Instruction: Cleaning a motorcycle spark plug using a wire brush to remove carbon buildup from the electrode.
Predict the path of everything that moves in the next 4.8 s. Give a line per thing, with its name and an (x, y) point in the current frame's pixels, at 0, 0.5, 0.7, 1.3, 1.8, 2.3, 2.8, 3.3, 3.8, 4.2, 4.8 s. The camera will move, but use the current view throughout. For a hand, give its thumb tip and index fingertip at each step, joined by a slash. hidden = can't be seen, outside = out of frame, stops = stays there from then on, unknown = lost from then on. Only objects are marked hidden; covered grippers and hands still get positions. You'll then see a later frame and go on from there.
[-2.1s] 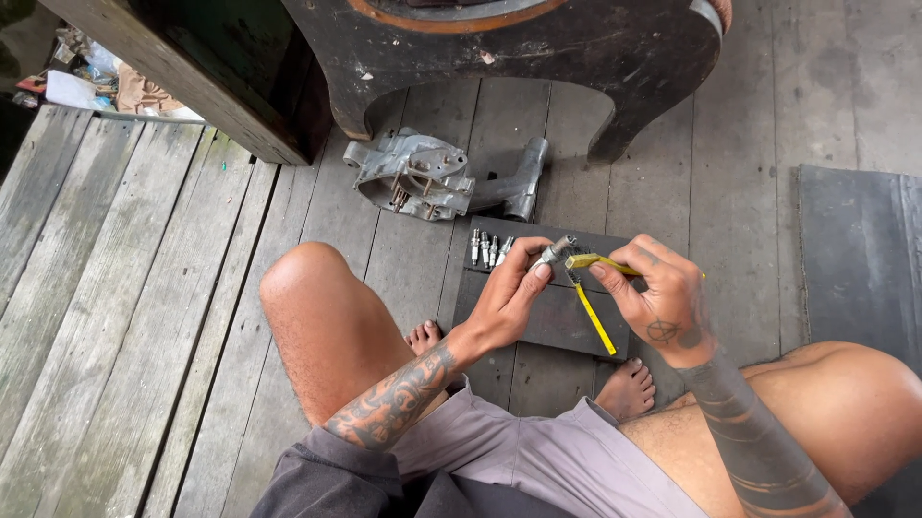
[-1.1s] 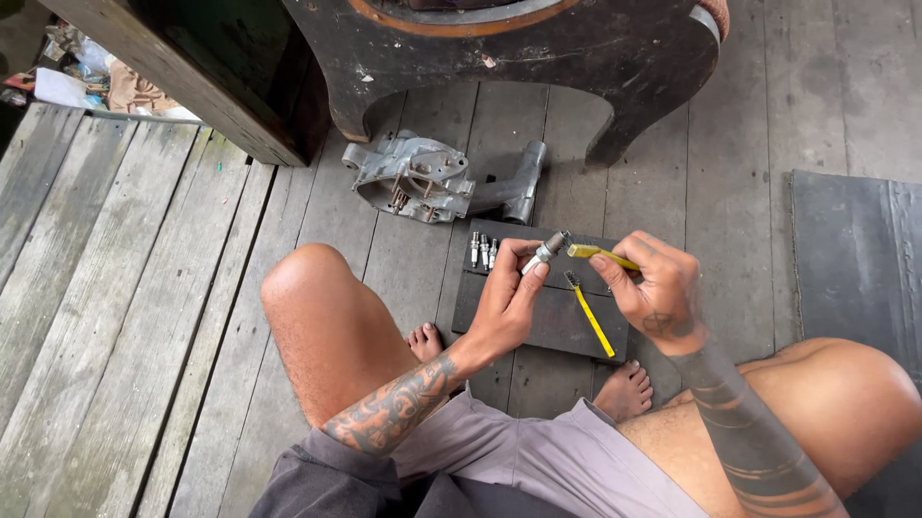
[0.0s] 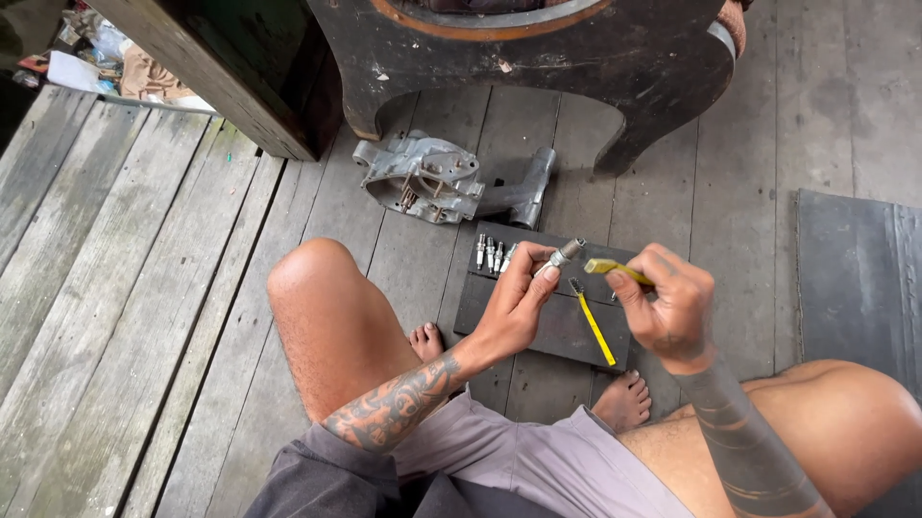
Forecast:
spark plug with white insulator: (560, 256) (560, 251) (562, 256) (551, 244) (554, 248) (546, 243) (550, 246) (553, 243) (545, 237) (554, 245) (557, 247)
yellow-handled wire brush: (634, 273) (635, 263) (626, 270) (627, 261) (620, 262) (613, 266) (629, 260) (616, 258) (625, 259) (608, 264) (606, 270)
left hand: (552, 267)/(563, 261) (553, 258)/(564, 250) (563, 263)/(568, 251) (543, 249)/(554, 251) (549, 256)/(557, 250) (541, 254)/(547, 246) (545, 259)/(545, 243) (550, 258)/(548, 240) (541, 251)/(541, 235) (552, 259)/(552, 241) (550, 260)/(553, 242)
right hand: (611, 265)/(626, 295) (605, 253)/(628, 282) (596, 262)/(617, 290) (603, 249)/(620, 276) (594, 249)/(609, 277) (587, 254)/(606, 279) (602, 247)/(619, 276) (590, 247)/(608, 273) (601, 245)/(617, 275) (587, 256)/(602, 282) (585, 262)/(603, 284)

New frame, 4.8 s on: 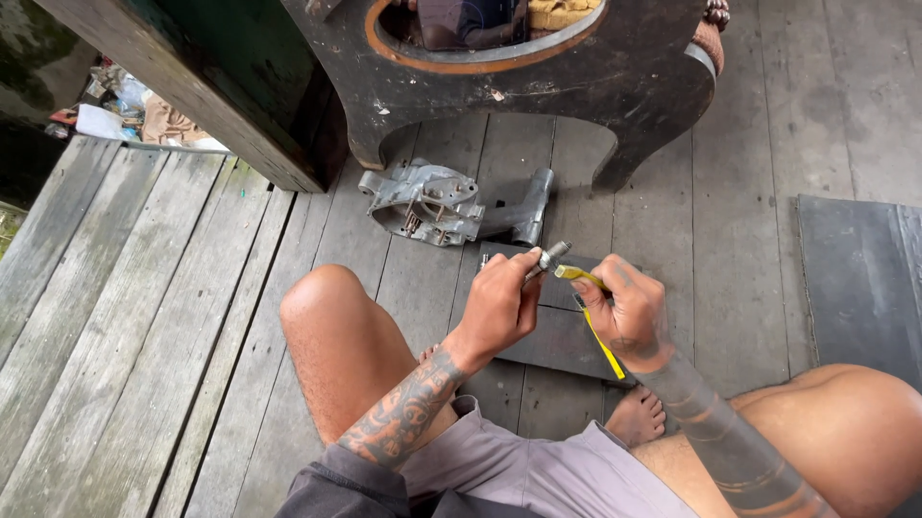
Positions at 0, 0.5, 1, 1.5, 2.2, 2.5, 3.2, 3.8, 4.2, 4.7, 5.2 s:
spark plug with white insulator: (546, 260) (548, 255) (548, 254) (543, 254) (547, 253) (537, 255) (545, 303) (551, 272) (571, 289) (567, 299) (565, 296)
yellow-handled wire brush: (595, 281) (598, 276) (598, 276) (605, 275) (602, 275) (604, 278) (615, 251) (638, 291) (652, 275) (685, 243) (691, 246)
left hand: (540, 273)/(541, 256) (540, 268)/(543, 250) (539, 267)/(542, 250) (537, 268)/(537, 248) (538, 269)/(542, 250) (534, 268)/(533, 249) (545, 314)/(544, 289) (547, 279)/(552, 275) (572, 299)/(578, 295) (569, 293)/(572, 307) (566, 296)/(567, 301)
right hand: (573, 274)/(593, 295) (578, 268)/(598, 293) (574, 267)/(594, 291) (580, 264)/(601, 287) (578, 266)/(599, 292) (579, 266)/(598, 290) (619, 245)/(623, 275) (645, 274)/(653, 294) (599, 281)/(626, 293) (637, 239)/(667, 260) (647, 239)/(665, 260)

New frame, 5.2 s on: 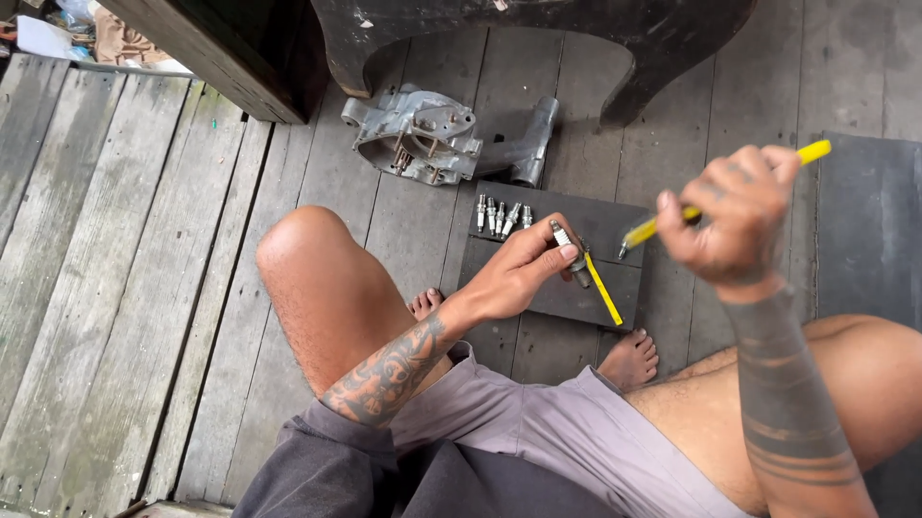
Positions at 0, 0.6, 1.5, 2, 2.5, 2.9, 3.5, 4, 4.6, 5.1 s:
spark plug with white insulator: (571, 253) (564, 248) (561, 248) (568, 244) (573, 246) (571, 251) (561, 239) stops
yellow-handled wire brush: (716, 199) (653, 240) (703, 199) (683, 229) (675, 229) (667, 234) (685, 238) (714, 211) (681, 237) (714, 206)
left hand: (572, 253)/(572, 258) (563, 251)/(568, 255) (557, 251)/(573, 245) (561, 252)/(576, 243) (567, 254)/(581, 244) (564, 250)/(579, 247) (548, 241)/(563, 228) (548, 232)/(562, 223) (550, 230)/(564, 228) (548, 231)/(555, 234)
right hand: (667, 190)/(684, 214) (600, 244)/(624, 262) (647, 192)/(665, 210) (624, 229)/(645, 247) (613, 228)/(637, 246) (611, 227)/(640, 247) (617, 236)/(640, 255) (643, 198)/(669, 222) (609, 234)/(635, 254) (649, 196)/(670, 212)

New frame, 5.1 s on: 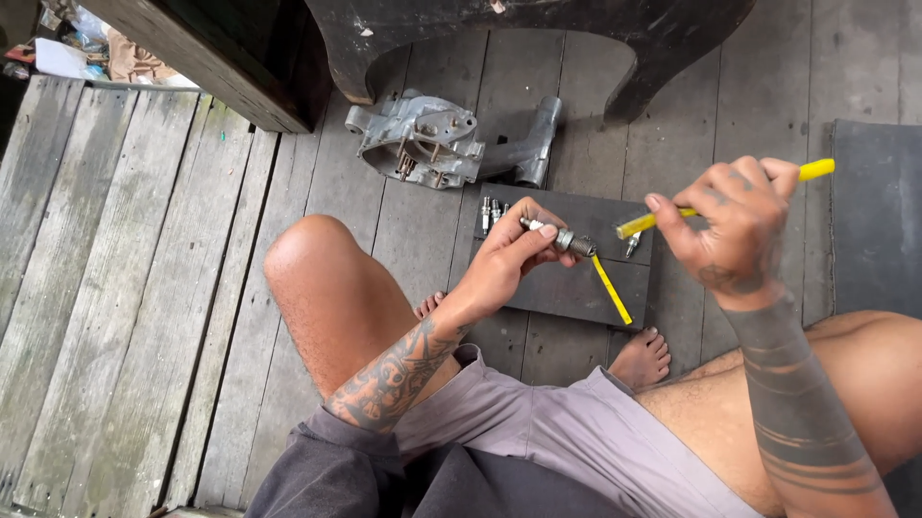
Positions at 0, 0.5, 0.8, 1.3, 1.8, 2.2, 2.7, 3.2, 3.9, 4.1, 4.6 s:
spark plug with white insulator: (559, 236) (562, 240) (567, 247) (571, 252) (574, 255) (581, 261) (580, 252) (592, 260) (594, 269) stops
yellow-handled wire brush: (717, 200) (693, 233) (710, 231) (702, 213) (691, 235) (696, 233) (740, 208) (703, 230) (682, 234) (714, 211) (697, 231)
left hand: (548, 231)/(555, 234) (552, 231)/(551, 242) (551, 237)/(554, 247) (557, 244)/(556, 252) (561, 255)/(568, 251) (567, 253)/(593, 252) (564, 246)/(584, 253) (578, 263)/(607, 251) (588, 278)/(600, 250) (585, 276)/(601, 256) (582, 276)/(612, 258)
right hand: (650, 192)/(672, 208) (619, 233)/(643, 248) (651, 228)/(669, 245) (644, 207)/(666, 225) (642, 235)/(659, 250) (641, 232)/(659, 245) (670, 197)/(697, 219) (635, 229)/(654, 238) (621, 224)/(651, 253) (658, 200)/(675, 222) (650, 228)/(663, 249)

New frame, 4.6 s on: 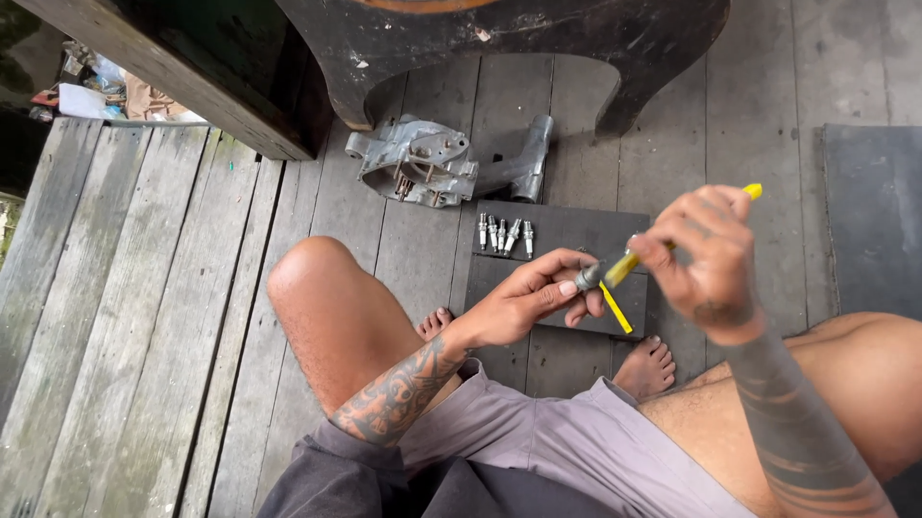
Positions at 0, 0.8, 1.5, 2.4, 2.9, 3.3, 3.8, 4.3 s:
spark plug with white insulator: (583, 281) (568, 287) (565, 293) (576, 278) (569, 277) stops
yellow-handled wire brush: (677, 237) (691, 227) (700, 236) (696, 219) (654, 244) (646, 238) (699, 206) (650, 244)
left hand: (570, 287)/(599, 268) (553, 286)/(572, 292) (553, 285)/(585, 304) (564, 278)/(586, 289) (567, 281)/(576, 272) (568, 284)/(567, 268) (566, 280)/(565, 265) (563, 276)/(570, 280)
right hand: (631, 237)/(647, 257) (642, 227)/(658, 243) (648, 234)/(665, 253) (634, 205)/(664, 231) (590, 249)/(624, 263) (584, 243)/(619, 252) (633, 202)/(664, 221) (585, 251)/(621, 264)

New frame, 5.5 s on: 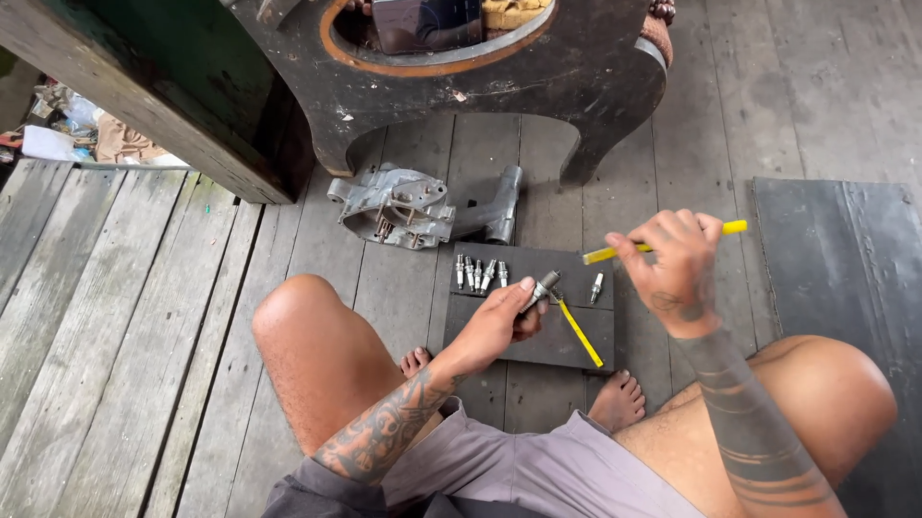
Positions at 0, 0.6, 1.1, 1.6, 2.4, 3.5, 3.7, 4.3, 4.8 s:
yellow-handled wire brush: (661, 242) (635, 254) (622, 268) (623, 254) (628, 251) (622, 263) (655, 245) (668, 239) (632, 266)
left hand: (524, 281)/(541, 311) (537, 291)/(560, 309) (541, 293)/(557, 300) (542, 292)/(558, 297) (547, 295)/(551, 288) (543, 299)/(550, 296) stops
right hand: (606, 231)/(632, 253) (594, 240)/(608, 263) (583, 264)/(595, 285) (574, 259)/(601, 263) (578, 254)/(604, 262) (563, 278)/(596, 276) (595, 249)/(627, 254) (601, 244)/(637, 248) (566, 287)/(601, 277)

